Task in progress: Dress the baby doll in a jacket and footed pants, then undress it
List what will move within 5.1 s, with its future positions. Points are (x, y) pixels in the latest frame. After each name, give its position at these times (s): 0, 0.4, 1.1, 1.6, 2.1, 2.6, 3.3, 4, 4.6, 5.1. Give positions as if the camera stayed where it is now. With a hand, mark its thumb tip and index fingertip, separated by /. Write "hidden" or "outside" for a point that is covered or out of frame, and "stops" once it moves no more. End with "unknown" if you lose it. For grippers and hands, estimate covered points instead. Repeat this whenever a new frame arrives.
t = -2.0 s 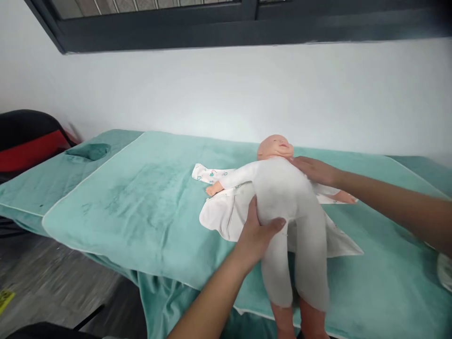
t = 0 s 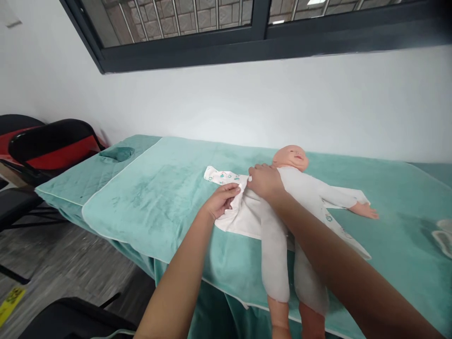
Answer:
baby doll: (293, 200) (284, 198) (296, 200) (291, 202) (287, 201) (278, 203) (278, 201) (265, 188) (258, 185) (258, 185)
white printed baby jacket: (244, 209) (250, 204) (272, 203) (270, 200) (266, 204) (258, 205) (262, 190) (323, 227) (357, 226) (367, 222)
left hand: (244, 191)/(242, 191) (245, 187)/(244, 184) (283, 175)/(287, 175) (267, 239)/(265, 219) (263, 238)/(271, 235) (265, 261)/(253, 240) (269, 220)/(269, 203) (312, 190)/(315, 186) (304, 187)/(301, 181) (320, 198)/(302, 177)
right hand: (248, 178)/(252, 178) (290, 170)/(285, 172) (314, 188)/(313, 188) (313, 188)/(311, 189) (311, 194)/(308, 189) (303, 202)/(298, 190) (301, 201)/(299, 190) (318, 216)/(310, 204) (352, 199)/(346, 200) (368, 202)/(358, 196)

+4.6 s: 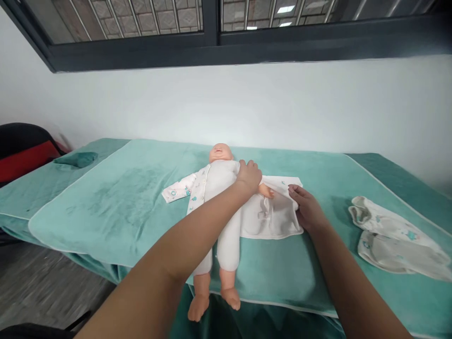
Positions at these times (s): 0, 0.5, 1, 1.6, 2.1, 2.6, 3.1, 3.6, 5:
baby doll: (220, 185) (221, 184) (219, 182) (224, 195) stops
white printed baby jacket: (267, 212) (271, 208) (273, 207) (256, 203) (235, 187) (227, 191) (192, 196) (199, 198) (212, 192)
left hand: (257, 183)/(256, 177) (270, 191)/(257, 174) (266, 189)/(253, 174) (256, 177)/(263, 177) (219, 167)/(219, 165) (200, 221)/(201, 217) (209, 232)/(217, 228) (201, 231)/(204, 227) (203, 229)/(200, 213)
right hand: (288, 190)/(287, 191) (298, 191)/(295, 187) (303, 198)/(307, 195) (293, 201)/(295, 196) (279, 202)/(276, 196) (256, 210)/(257, 211) (238, 190)/(244, 199) (214, 185)/(222, 195) (223, 221)/(217, 208)

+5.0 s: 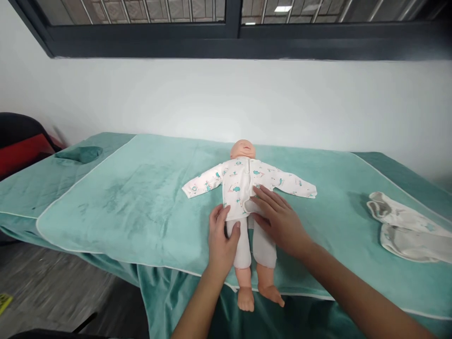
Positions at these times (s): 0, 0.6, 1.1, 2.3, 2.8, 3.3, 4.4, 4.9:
baby doll: (246, 190) (246, 190) (246, 190) (253, 174) stops
white printed baby jacket: (246, 186) (247, 187) (251, 188) (261, 170) stops
white printed baby pants: (411, 229) (411, 229) (411, 229) (411, 229) (403, 228) (292, 242) (292, 331) (249, 282)
left hand: (234, 223)/(230, 208) (233, 224)/(229, 208) (233, 223)/(229, 208) (239, 190)/(232, 180) (244, 203)/(237, 188) (285, 243)/(284, 219) unknown
right hand: (256, 214)/(249, 202) (272, 229)/(260, 214) (290, 231)/(286, 229) (314, 219)/(316, 203) (376, 210)/(376, 214) (294, 218)/(287, 217) (392, 180)/(339, 207) (267, 294)/(272, 279)

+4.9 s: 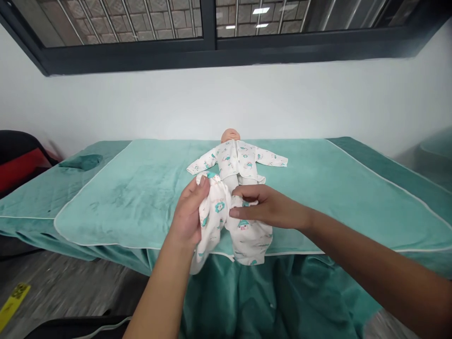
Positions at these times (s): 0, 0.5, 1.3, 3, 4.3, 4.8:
white printed baby pants: (227, 218) (250, 228) (233, 233) (248, 217) (247, 222) (247, 223)
right hand: (233, 213)/(240, 212) (250, 178)/(242, 186) (233, 228)/(232, 228) unknown

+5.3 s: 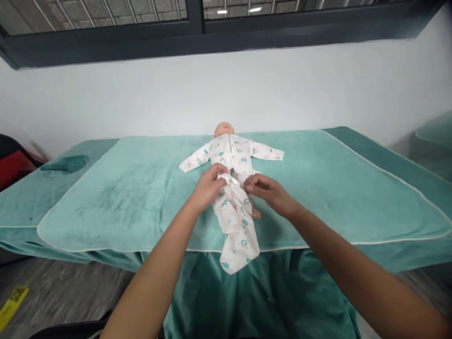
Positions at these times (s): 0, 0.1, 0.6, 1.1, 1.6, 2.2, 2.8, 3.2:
white printed baby pants: (237, 220) (236, 218) (240, 218) (238, 216) (250, 221) (253, 219) (244, 217) (251, 217)
left hand: (228, 183)/(227, 178) (226, 178)/(225, 173) (233, 182)/(234, 177) (233, 176)/(235, 172) (246, 202)/(253, 196) (253, 196)/(251, 195) (251, 191)/(251, 186) (252, 198)/(252, 189)
right hand: (247, 190)/(250, 193) (245, 188)/(247, 188) (246, 182)/(254, 189) (247, 216)/(242, 215) (253, 185)/(261, 188) (258, 198)/(255, 195) (253, 202)/(249, 197) (258, 201)/(250, 200)

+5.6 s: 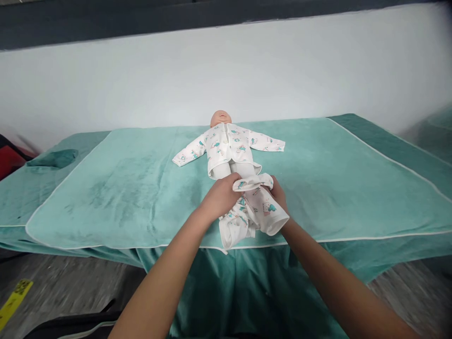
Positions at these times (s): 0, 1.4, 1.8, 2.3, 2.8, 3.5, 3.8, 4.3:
white printed baby pants: (253, 207) (253, 195) (257, 194) (256, 188) (255, 186) (247, 185) (249, 186) (245, 191)
left hand: (244, 189)/(248, 187) (233, 177)/(239, 170) (252, 196)/(247, 173) (245, 175)/(244, 169) (240, 175)/(241, 166) (234, 212)/(230, 200) (241, 214)/(237, 200) (229, 207)/(229, 199)
right hand: (257, 188)/(260, 188) (256, 181)/(258, 177) unknown

